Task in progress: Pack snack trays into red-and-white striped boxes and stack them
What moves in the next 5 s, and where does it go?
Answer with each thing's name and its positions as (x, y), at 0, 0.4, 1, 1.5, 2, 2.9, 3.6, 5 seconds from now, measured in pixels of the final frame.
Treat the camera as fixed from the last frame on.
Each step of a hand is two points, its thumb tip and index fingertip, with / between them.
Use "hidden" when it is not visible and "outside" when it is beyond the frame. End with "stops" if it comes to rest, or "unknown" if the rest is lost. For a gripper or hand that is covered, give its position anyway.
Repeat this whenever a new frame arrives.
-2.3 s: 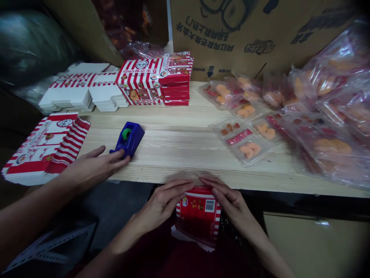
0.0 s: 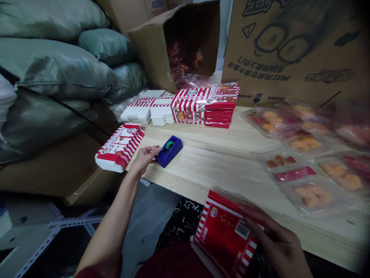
red-and-white striped box: (227, 235) (230, 229) (305, 224) (269, 216) (227, 180) (226, 173) (222, 173) (238, 193)
clear wrapped snack tray: (298, 179) (298, 179) (298, 179) (298, 179) (298, 179) (252, 231) (168, 188) (185, 173)
left hand: (161, 150)/(159, 154) (157, 159)/(155, 161) (264, 198)/(227, 155) (231, 177)/(233, 164) (227, 197)/(233, 176) (231, 227)/(236, 214) (163, 190)/(162, 183) (175, 162)/(173, 150)
right hand: (248, 221)/(241, 211) (271, 208)/(266, 196) (269, 215)/(271, 206) (275, 210)/(271, 182) (253, 182)/(250, 173) (336, 262)/(305, 237) (218, 194)/(206, 160) (224, 206)/(226, 168)

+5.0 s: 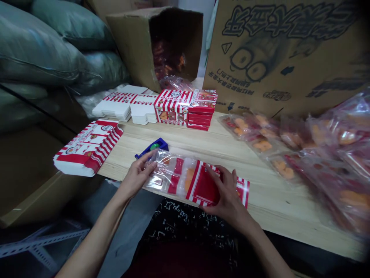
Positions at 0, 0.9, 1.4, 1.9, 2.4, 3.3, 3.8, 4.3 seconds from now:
red-and-white striped box: (217, 188) (216, 184) (205, 233) (201, 225) (198, 225) (203, 234) (201, 231) (203, 230)
clear wrapped snack tray: (169, 173) (199, 158) (208, 214) (203, 206) (201, 206) hidden hidden hidden
left hand: (160, 162)/(157, 149) (198, 179)/(206, 161) (196, 204)/(202, 200) (196, 201)/(198, 196) (188, 198)/(188, 196) (191, 206)/(199, 203) (193, 204)/(199, 202) (203, 200)/(211, 197)
right hand: (205, 202)/(207, 166) (196, 195)/(221, 162) (237, 217)/(221, 201) (217, 207)/(213, 198) (226, 205)/(210, 201) (221, 212)/(215, 206) (218, 217)/(211, 206) (213, 205)/(207, 197)

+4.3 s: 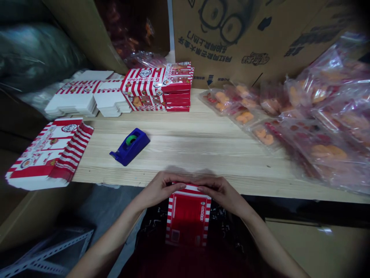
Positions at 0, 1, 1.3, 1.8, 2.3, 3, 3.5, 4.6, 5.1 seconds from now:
red-and-white striped box: (188, 216) (187, 218) (185, 218) (184, 221) (183, 219) (183, 217) (189, 219) (190, 214) (195, 188)
left hand: (187, 186)/(195, 181) (178, 190)/(190, 187) (172, 196)/(184, 190) (183, 199)/(190, 193) (189, 193)/(189, 193) (190, 190)/(196, 192) (178, 198)/(186, 185) (116, 151)/(117, 154) (107, 153)/(111, 155)
right hand: (198, 188)/(191, 182) (198, 193)/(190, 187) (197, 194)/(188, 186) (198, 198)/(193, 194) (196, 194)/(190, 188) (195, 201)/(192, 180) (205, 202)/(199, 189) (204, 204)/(196, 195) unknown

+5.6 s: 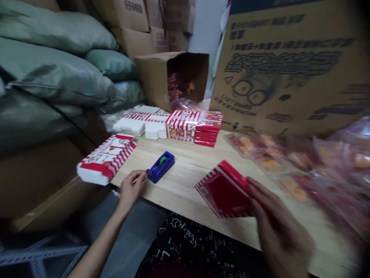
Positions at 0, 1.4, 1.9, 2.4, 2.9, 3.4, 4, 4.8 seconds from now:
red-and-white striped box: (227, 192) (239, 125) (195, 117) stops
red-and-white striped box: (104, 155) hidden (107, 159) (108, 125) (216, 217) (218, 231) (221, 237) (206, 258)
right hand: (252, 207)/(247, 191) (245, 132)/(241, 119) (209, 130)/(207, 123) (231, 189)/(228, 179) (244, 225)/(233, 210) (244, 229)/(236, 221) (233, 237)/(231, 226) (231, 245)/(224, 227)

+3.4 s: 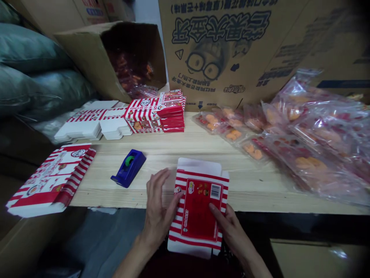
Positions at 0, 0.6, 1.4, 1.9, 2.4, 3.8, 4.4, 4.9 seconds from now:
red-and-white striped box: (198, 208) (202, 210) (191, 235) (189, 230) (191, 232) (196, 242) (197, 241) (197, 247)
left hand: (178, 193)/(174, 176) (198, 218)/(193, 204) (176, 201)/(172, 189) (171, 196)/(171, 194) (174, 195)/(176, 200) (183, 207)/(190, 197) (187, 199)/(193, 195) (191, 205)/(195, 198)
right hand: (212, 204)/(206, 197) (203, 216)/(202, 204) (204, 221)/(197, 207) (203, 212)/(199, 194) (207, 197)/(204, 195) (208, 207)/(203, 199) (200, 200)/(193, 193) (205, 207)/(196, 200)

